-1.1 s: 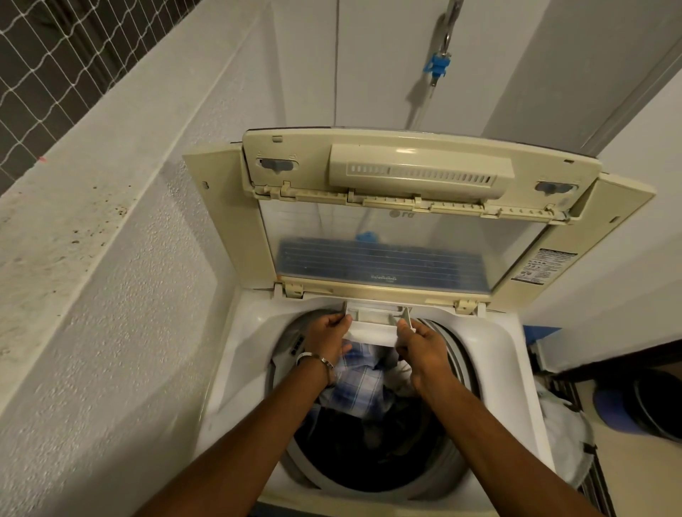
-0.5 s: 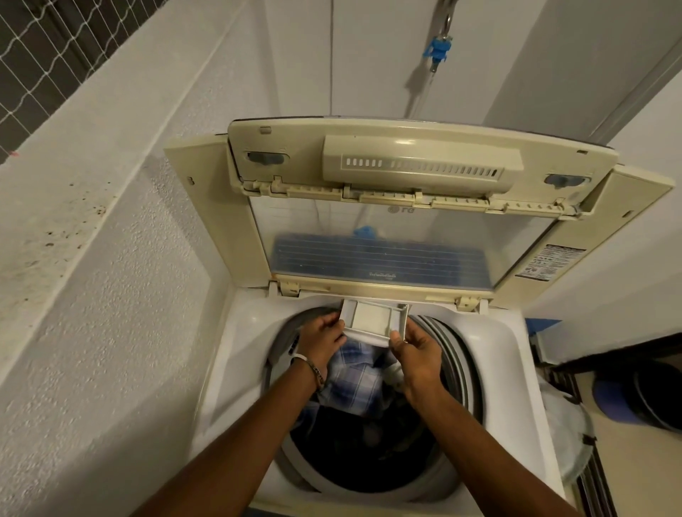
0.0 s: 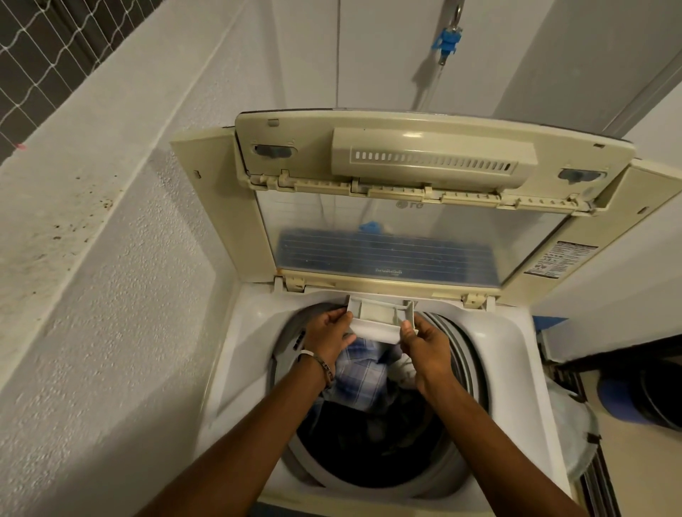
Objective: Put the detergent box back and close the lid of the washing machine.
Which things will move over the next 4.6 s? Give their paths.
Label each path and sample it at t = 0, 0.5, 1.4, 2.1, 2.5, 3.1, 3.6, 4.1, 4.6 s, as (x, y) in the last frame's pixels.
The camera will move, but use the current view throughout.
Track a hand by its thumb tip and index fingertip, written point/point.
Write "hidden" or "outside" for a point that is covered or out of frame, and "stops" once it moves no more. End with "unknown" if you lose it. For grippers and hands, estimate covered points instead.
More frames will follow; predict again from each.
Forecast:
white detergent drawer: (379, 319) (382, 319) (382, 319) (381, 309) (376, 305) (382, 313) (382, 313) (382, 313) hidden
folding washing machine lid: (401, 209) (401, 209) (401, 209) (401, 209) (401, 209) (401, 209) (404, 213) (403, 228) (405, 334)
left hand: (351, 315)/(351, 312) (357, 323)/(358, 317) (354, 314)/(351, 309) (354, 320)/(358, 318) (358, 309)/(354, 302) (365, 287)/(367, 300) (400, 117)/(398, 96) (385, 145)/(386, 137) (367, 411)/(379, 364)
right hand: (402, 325)/(398, 317) (407, 317)/(407, 308) (407, 319)/(404, 315) (398, 319)/(393, 319) (393, 317)/(394, 306) (410, 300)/(406, 293) (467, 122)/(462, 77) (469, 168)/(466, 148) (459, 420)/(447, 389)

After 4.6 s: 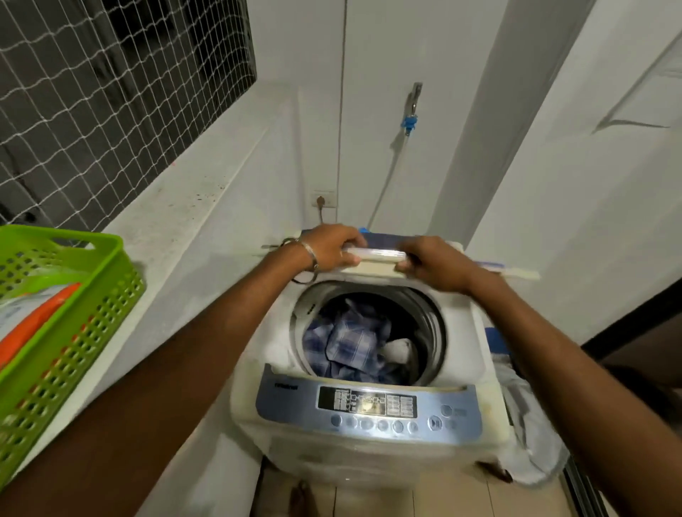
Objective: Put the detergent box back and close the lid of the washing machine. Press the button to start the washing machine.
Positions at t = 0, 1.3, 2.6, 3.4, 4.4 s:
folding washing machine lid: (378, 254) (371, 323) stops
left hand: (355, 259)/(362, 246) (339, 451)/(350, 415) (347, 487)/(349, 418) (354, 488)/(349, 419) (349, 420)/(347, 415)
right hand: (400, 266)/(396, 260) (382, 453)/(377, 409) (439, 454)/(447, 427) (452, 443)/(447, 405) (411, 425)/(418, 424)

